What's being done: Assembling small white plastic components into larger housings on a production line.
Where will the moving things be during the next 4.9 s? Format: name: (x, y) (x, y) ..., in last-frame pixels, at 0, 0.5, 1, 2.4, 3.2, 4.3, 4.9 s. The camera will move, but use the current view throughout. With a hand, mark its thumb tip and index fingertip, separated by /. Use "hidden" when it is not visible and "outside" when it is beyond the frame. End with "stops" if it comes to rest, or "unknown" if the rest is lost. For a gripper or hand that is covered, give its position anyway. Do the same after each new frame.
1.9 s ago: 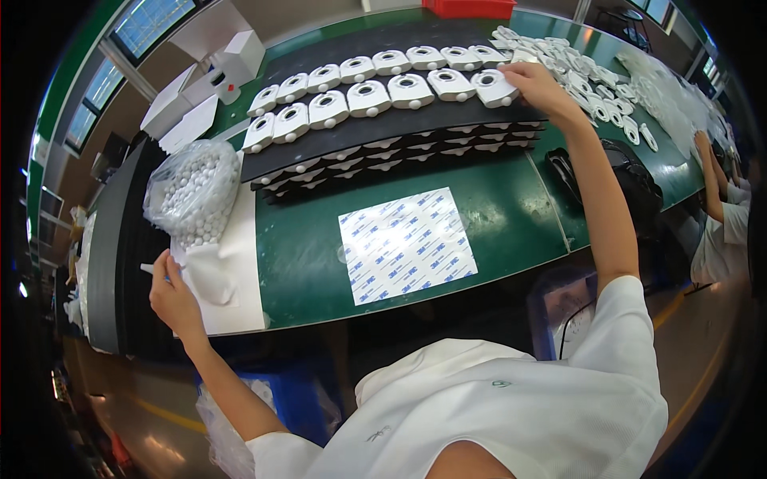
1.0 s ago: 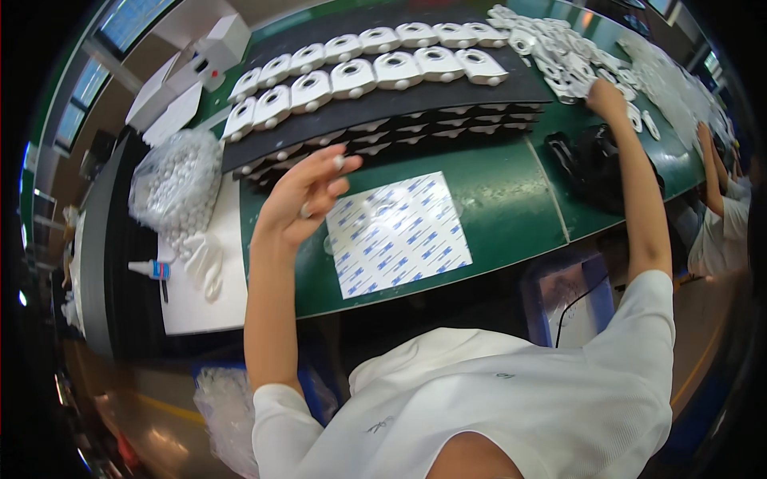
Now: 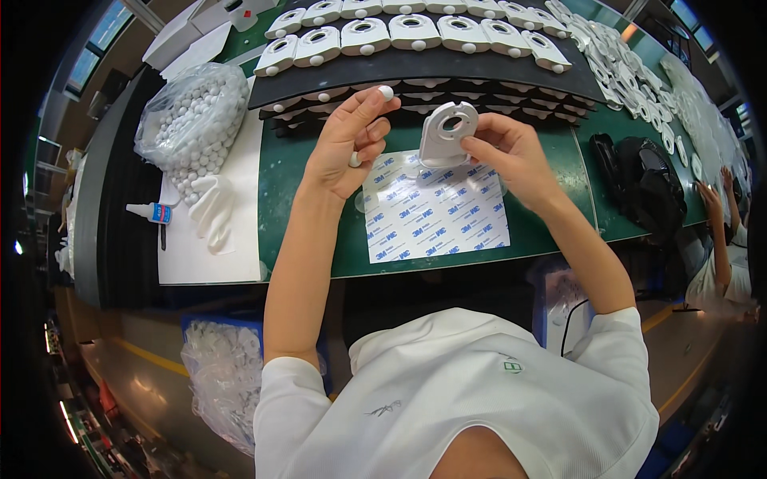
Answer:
white plastic housing: (447, 134) (432, 146) (423, 160) (496, 123) (472, 122) (571, 59) (564, 48)
small white plastic ball: (385, 92) (387, 95) (389, 96) (431, 127) (442, 149) (579, 77) hidden
left hand: (376, 94)/(387, 94) (377, 94)/(388, 98) (381, 97)/(390, 96) (431, 139)/(428, 123) (443, 166)/(429, 146) (168, 75)/(166, 84) (171, 59)/(165, 58)
right hand: (465, 147)/(461, 136) (450, 151)/(448, 141) (444, 157)/(438, 149) (491, 133)/(488, 118) (479, 140)/(471, 116) (586, 55)/(580, 50) (553, 52)/(559, 5)

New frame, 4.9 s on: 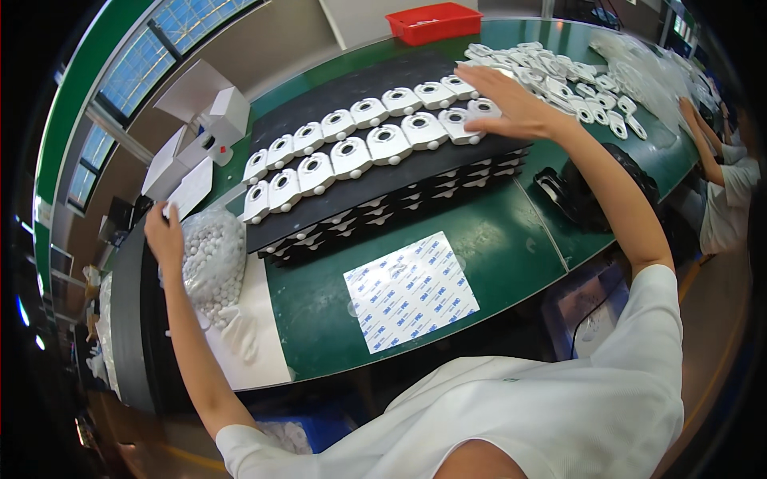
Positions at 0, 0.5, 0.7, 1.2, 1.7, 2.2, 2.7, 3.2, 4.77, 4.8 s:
white plastic housing: (459, 125) (456, 123) (456, 120) (431, 83) (462, 76) (462, 76) (462, 76) hidden hidden hidden
rows of assembled white housings: (363, 132) (363, 139) (365, 135) (358, 104) (373, 91) (374, 92) (362, 92) stops
white wiping cloth: (238, 334) (238, 334) (238, 334) (238, 334) (238, 334) (238, 334) (238, 334) (238, 334) (479, 334) (478, 333)
left hand: (176, 204)/(170, 201) (319, 198)/(296, 142) (325, 197)/(303, 143) unknown
right hand: (475, 120)/(467, 70) (447, 153)/(426, 99) (446, 148)/(426, 98) (420, 106)/(408, 71) (438, 43)/(437, 33) (444, 58)/(442, 59) (442, 77)/(444, 71) (498, 189)/(492, 182) (497, 271)/(483, 304) (487, 278)/(473, 305)

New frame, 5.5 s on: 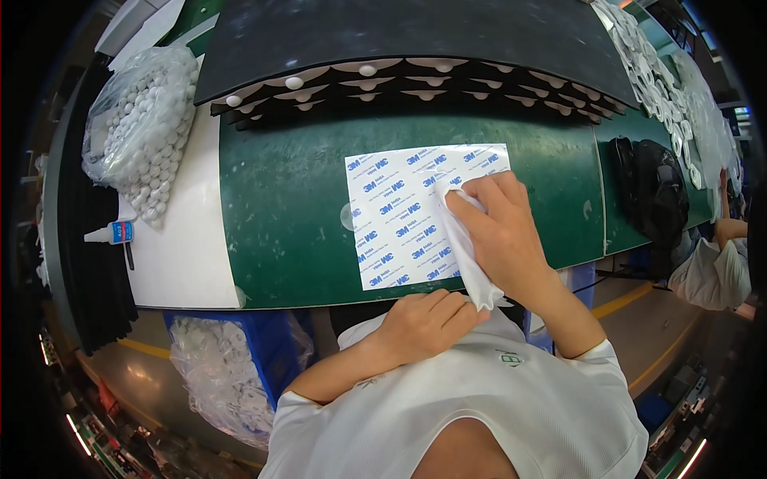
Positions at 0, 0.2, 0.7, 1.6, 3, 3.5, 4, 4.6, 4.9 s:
white wiping cloth: (465, 249) (460, 249) (389, 305) (163, 274) stops
glue bottle with blue label: (116, 232) (116, 232) (116, 232) (116, 232) (494, 292) (524, 164) (482, 159) (491, 155) (529, 142)
white glue bottle cap: (93, 236) (93, 236) (93, 236) (93, 236) (481, 279) (364, 29) (410, 63) (430, 73) (428, 73)
left hand: (478, 310)/(456, 319) (478, 311)/(457, 319) (404, 351)/(382, 329) (173, 282)/(141, 273) (489, 269)/(498, 259) (369, 23)/(388, 24) (420, 68)/(410, 46) (435, 78)/(425, 52) (425, 73)/(420, 61)
right hand: (468, 224)/(454, 199) (460, 230)/(443, 205) (408, 287)/(392, 264) (551, 213)/(547, 199) (514, 204)/(471, 229) (512, 164)/(533, 125) (460, 173)/(475, 153) (465, 167)/(479, 152) (525, 131)/(509, 126)

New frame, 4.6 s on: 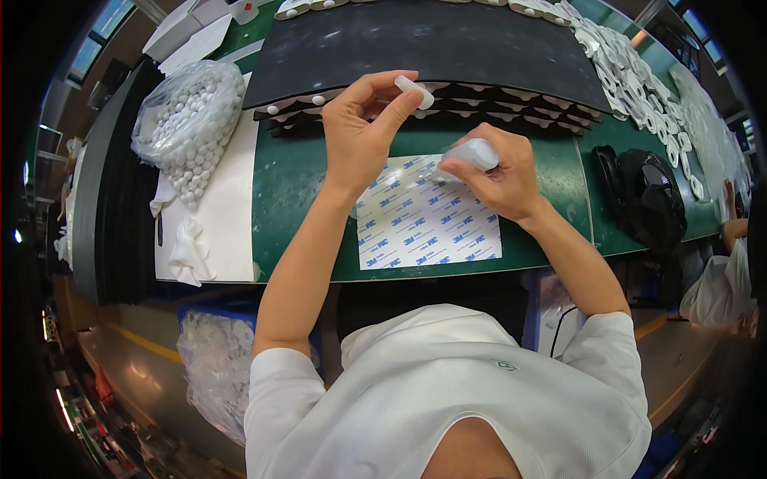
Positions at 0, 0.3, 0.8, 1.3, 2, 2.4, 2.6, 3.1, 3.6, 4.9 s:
glue bottle with blue label: (469, 157) (495, 141) (478, 127) (475, 159) (153, 223) stops
white glue bottle cap: (415, 92) (414, 92) (420, 104) (434, 107) (134, 212) (133, 216) stops
handful of small white balls: hidden hidden hidden hidden hidden hidden hidden hidden (149, 100) (133, 143)
left hand: (418, 96)/(414, 78) (412, 92)/(411, 85) (408, 98)/(412, 102) (442, 120)/(453, 111) (140, 205)/(136, 214) (127, 195)/(110, 201) (152, 120)/(144, 115) (184, 109)/(180, 109) (145, 92)/(150, 99) (124, 134)/(130, 126)
right hand: (448, 166)/(461, 156) (491, 132)/(483, 132) (481, 131)/(480, 115) (488, 128)/(453, 162) (503, 111)/(467, 123) (505, 112)/(473, 119) (507, 116)/(476, 122) (491, 120)/(462, 121) (611, 189)/(587, 150) (643, 89)/(647, 84)

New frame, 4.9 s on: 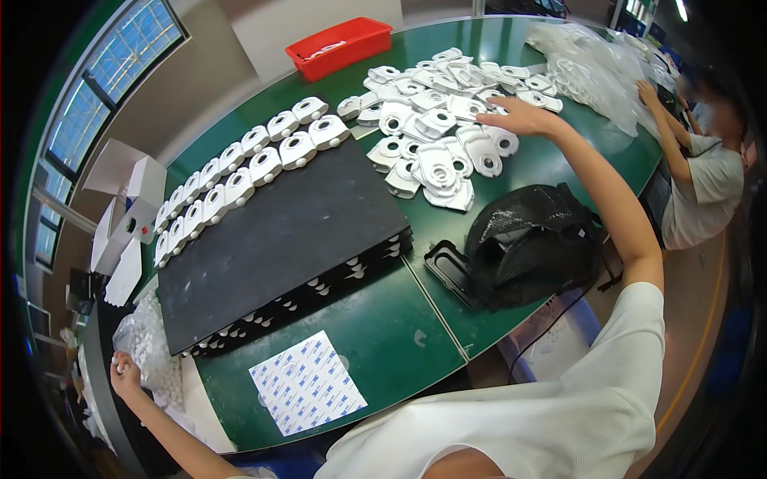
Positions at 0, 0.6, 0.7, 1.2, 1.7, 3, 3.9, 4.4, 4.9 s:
white plastic housing: hidden hidden hidden hidden (437, 167) (285, 363) (298, 340) (297, 340) (291, 344)
small white plastic ball: hidden hidden hidden hidden (223, 343) (220, 347) (257, 356) (272, 359) (286, 362)
handful of small white balls: (121, 366) (144, 415) (145, 413) (154, 379) (230, 363) (238, 361) (256, 358) (266, 356) (269, 357)
bunch of loose white housings: (363, 105) (370, 109) (372, 111) (403, 113) hidden hidden hidden hidden hidden
left hand: (111, 361)/(112, 354) (130, 408)/(132, 403) (132, 405)/(134, 400) (140, 371)/(148, 365) (219, 345)/(222, 329) (225, 342)/(229, 317) (261, 349)/(264, 325) (284, 359)/(280, 336) (299, 361)/(284, 356)
right hand: (475, 114)/(486, 95) (348, 111)/(362, 87) (355, 113)/(365, 93) (406, 112)/(404, 98) (452, 145)/(458, 138) (306, 355)/(299, 343) (314, 330)/(305, 320) (313, 329)/(304, 318) (313, 333)/(306, 312)

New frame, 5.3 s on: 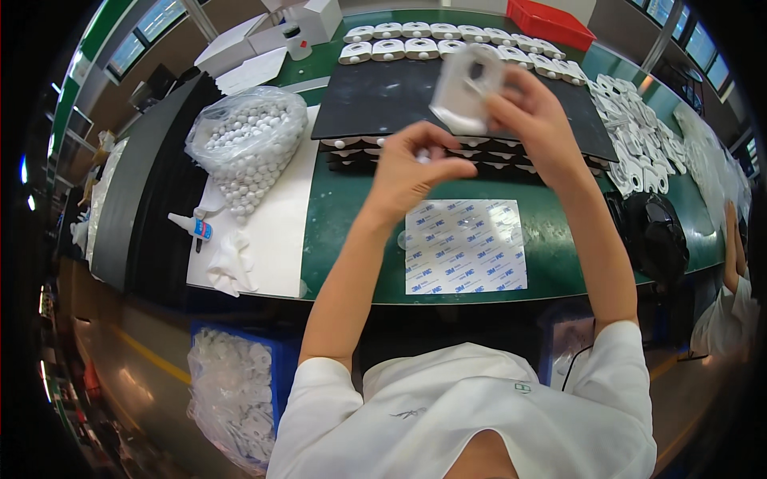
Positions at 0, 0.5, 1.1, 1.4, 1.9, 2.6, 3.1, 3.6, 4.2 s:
white plastic housing: (466, 89) (349, 76) stops
white plastic housing: hidden hidden hidden hidden hidden (647, 156) (560, 198) (485, 199) (481, 206)
small white plastic ball: (422, 134) (344, 89) stops
small white plastic ball: hidden hidden hidden hidden hidden hidden hidden (428, 165) (449, 156)
handful of small white balls: (423, 156) hidden hidden hidden hidden (444, 192) (427, 184) stops
left hand: (464, 162)/(447, 151) (311, 127)/(308, 135) (314, 129)/(312, 135) (314, 133)/(309, 139) (276, 126)/(285, 127) (453, 167)/(462, 166) (431, 154)/(450, 164) (425, 140)/(445, 160) (444, 153)/(450, 153)
right hand: (486, 103)/(480, 79) (351, 69)/(360, 71) (570, 95)/(586, 78) (587, 129)/(598, 134) (621, 129)/(630, 125) (654, 157)/(657, 154) (572, 218)/(574, 194) (499, 212)/(495, 200) (496, 213)/(492, 202)

